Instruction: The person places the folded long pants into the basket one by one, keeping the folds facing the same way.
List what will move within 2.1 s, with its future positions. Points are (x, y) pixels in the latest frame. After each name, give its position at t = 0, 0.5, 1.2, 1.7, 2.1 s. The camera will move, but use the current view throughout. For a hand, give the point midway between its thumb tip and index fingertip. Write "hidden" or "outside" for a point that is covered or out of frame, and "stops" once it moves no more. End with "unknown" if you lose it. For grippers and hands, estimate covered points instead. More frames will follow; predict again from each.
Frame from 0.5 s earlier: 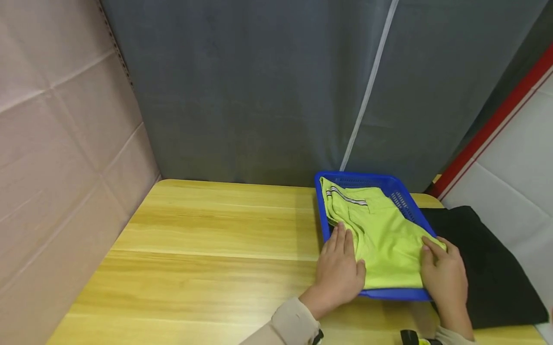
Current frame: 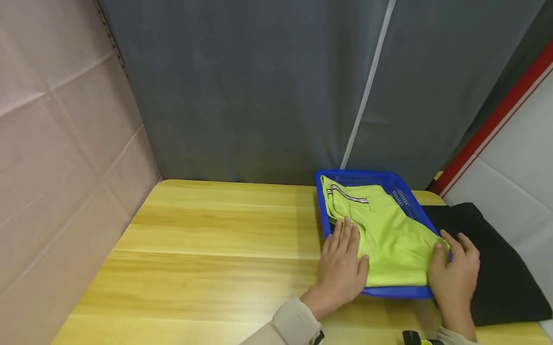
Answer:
left hand: (364, 240) (406, 261) (473, 309) (486, 337) (464, 336)
right hand: (446, 240) (483, 245) outside outside outside

